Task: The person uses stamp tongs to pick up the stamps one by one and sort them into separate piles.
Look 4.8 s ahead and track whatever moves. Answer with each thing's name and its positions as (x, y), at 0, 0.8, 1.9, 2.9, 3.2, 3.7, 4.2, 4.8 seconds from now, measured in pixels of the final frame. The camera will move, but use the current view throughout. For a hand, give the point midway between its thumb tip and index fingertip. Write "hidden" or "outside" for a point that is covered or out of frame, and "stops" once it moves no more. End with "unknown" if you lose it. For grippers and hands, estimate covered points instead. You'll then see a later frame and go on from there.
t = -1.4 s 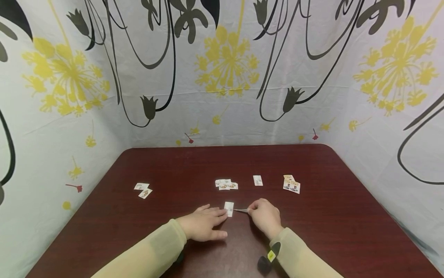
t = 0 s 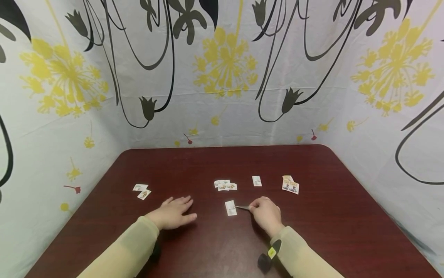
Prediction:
metal stamp tongs: (245, 208) (260, 196) (266, 192) (269, 188) (269, 187) (245, 200) (228, 208) (224, 209)
pale white postage stamp: (231, 208) (246, 194) (253, 189) (255, 185) stops
pale white postage stamp: (140, 187) (140, 187) (162, 188) (202, 208) (206, 210) (209, 211) stops
white stamp with brown picture: (144, 195) (146, 193) hidden (197, 218) (201, 221) (204, 221) stops
left hand: (199, 208) (156, 198) (168, 192) (205, 218) (209, 221) (212, 222) (210, 226) (210, 229)
right hand: (254, 208) (269, 198) (275, 193) (277, 190) (278, 189) (254, 199) (237, 208) (233, 209)

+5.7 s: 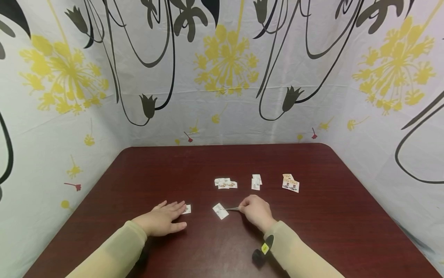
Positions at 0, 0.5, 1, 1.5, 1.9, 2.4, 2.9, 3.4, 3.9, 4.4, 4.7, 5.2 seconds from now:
left hand: (191, 216) (214, 217) (224, 219) unknown

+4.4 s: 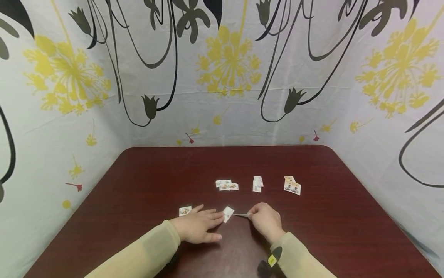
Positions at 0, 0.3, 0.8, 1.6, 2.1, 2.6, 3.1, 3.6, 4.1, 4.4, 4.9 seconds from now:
metal stamp tongs: (243, 215) (243, 214) (243, 212) (242, 214) (248, 209) (264, 199) (271, 192) (275, 192) (276, 191) (278, 190) (261, 197)
pale white postage stamp: (228, 214) (227, 214) (227, 214) (227, 214) (234, 208) (250, 196) (257, 189) (261, 187) stops
white stamp with brown picture: (185, 211) (185, 211) (185, 211) (185, 211) (185, 211) (186, 211) (187, 210) (189, 211) (196, 214) (198, 213) (209, 214)
right hand: (253, 215) (253, 214) (252, 213) (251, 214) (257, 209) (273, 201) (280, 196) (283, 194) (286, 193) (288, 191) (272, 198)

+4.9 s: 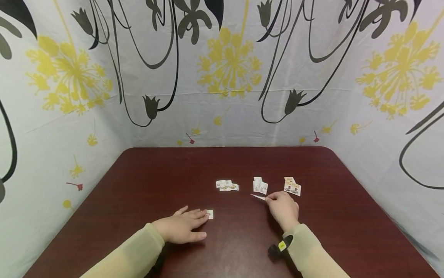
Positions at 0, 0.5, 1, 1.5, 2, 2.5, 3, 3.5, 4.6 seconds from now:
metal stamp tongs: (262, 198) (246, 207) (243, 211) (242, 213) (242, 213) (243, 213) (244, 214) (242, 212) (235, 192)
white stamp with brown picture: (209, 215) (218, 215) (225, 215) (225, 214) (226, 214) (226, 214) (225, 213) (225, 212) (221, 191)
left hand: (211, 226) (220, 227) (228, 227) unknown
right hand: (272, 199) (256, 208) (252, 211) (252, 213) (252, 214) (252, 214) (252, 215) (251, 213) (245, 192)

